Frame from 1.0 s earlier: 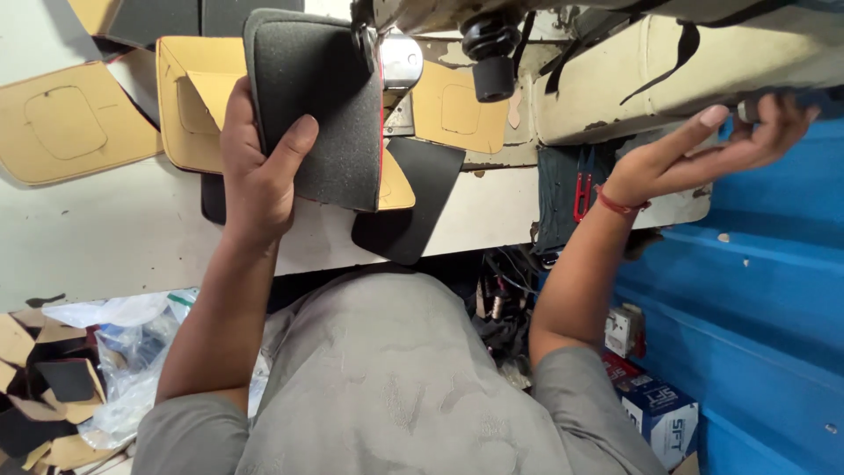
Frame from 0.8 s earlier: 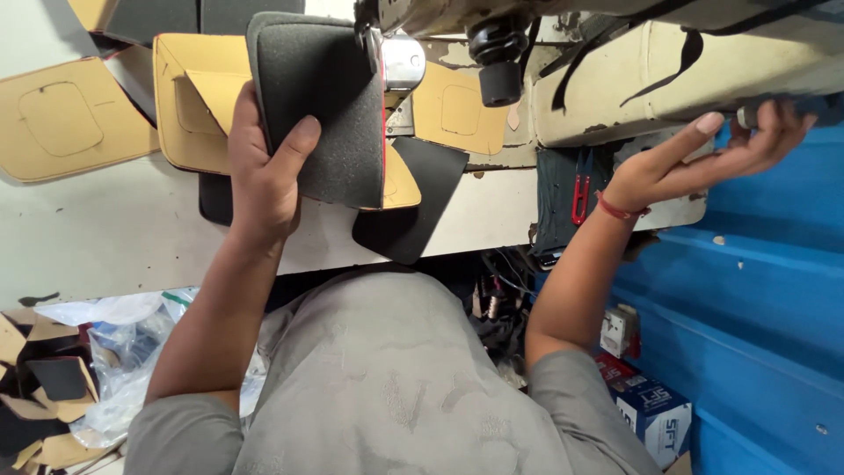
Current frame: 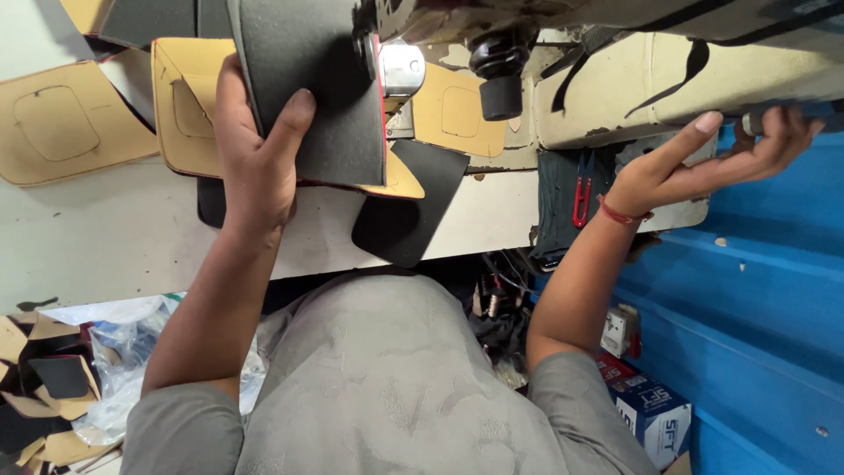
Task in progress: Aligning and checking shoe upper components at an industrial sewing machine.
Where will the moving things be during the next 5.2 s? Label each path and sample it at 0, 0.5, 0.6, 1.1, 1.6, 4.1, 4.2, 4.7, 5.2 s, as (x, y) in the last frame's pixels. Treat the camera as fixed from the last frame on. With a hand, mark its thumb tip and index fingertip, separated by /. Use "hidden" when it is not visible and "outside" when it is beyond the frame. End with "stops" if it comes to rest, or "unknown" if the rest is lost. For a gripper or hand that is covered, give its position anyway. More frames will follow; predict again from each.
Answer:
dark grey shoe panel with red edge: (316, 87) (312, 60) (310, 58) (307, 78) (310, 95) (309, 16) (316, 21) (294, 61) (294, 61)
tan shoe panel with red reverse side: (459, 112) (459, 112) (459, 112) (459, 112) (459, 112) (459, 112) (459, 112) (459, 112) (480, 140)
grey sewing machine lever: (794, 116) (793, 119) (777, 124) (753, 127) (759, 126) (778, 115) stops
left hand: (305, 96)/(280, 54) (303, 61)/(262, 9) (301, 60)/(256, 0) (305, 89)/(261, 42) (312, 110)/(271, 72) outside (250, 12)/outside (353, 205)/(367, 169) (390, 218)/(387, 170)
right hand: (716, 128)/(774, 115) (710, 126)/(770, 115) (697, 131)/(754, 121) (671, 138)/(730, 126) (675, 138)/(737, 126) unknown

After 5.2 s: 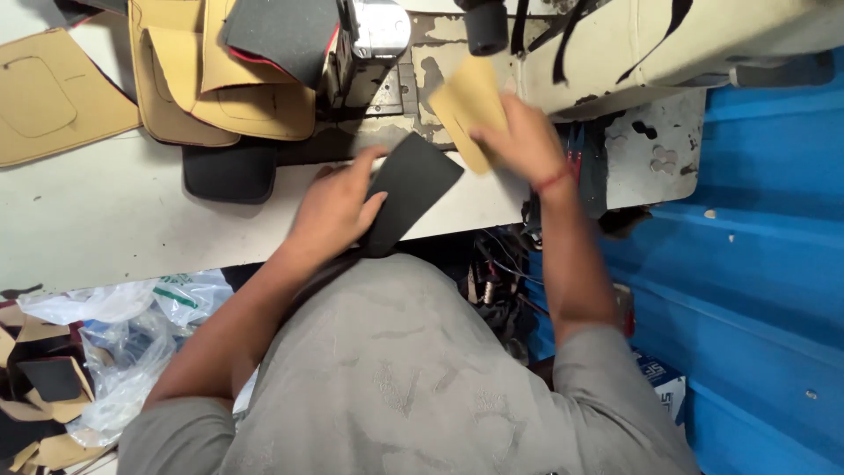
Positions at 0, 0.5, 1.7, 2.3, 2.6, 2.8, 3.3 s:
black shoe panel: (406, 190) (375, 162) (353, 239) (330, 232) (328, 232) (329, 233) (333, 239)
tan shoe panel with red reverse side: (471, 112) (586, 218) (347, 168) (310, 145) (306, 147) (307, 148) (310, 154)
left hand: (383, 199)/(377, 149) (343, 187)/(339, 154) (333, 195)/(325, 158) (288, 158)/(271, 102) (293, 166)/(268, 111) (298, 170)/(267, 114) (304, 176)/(277, 122)
right hand: (470, 134)/(490, 109) (574, 207)/(557, 188) (396, 189)/(406, 177) (379, 165)/(368, 155) (377, 169)/(363, 146) (377, 166)/(361, 152) (367, 186)/(377, 136)

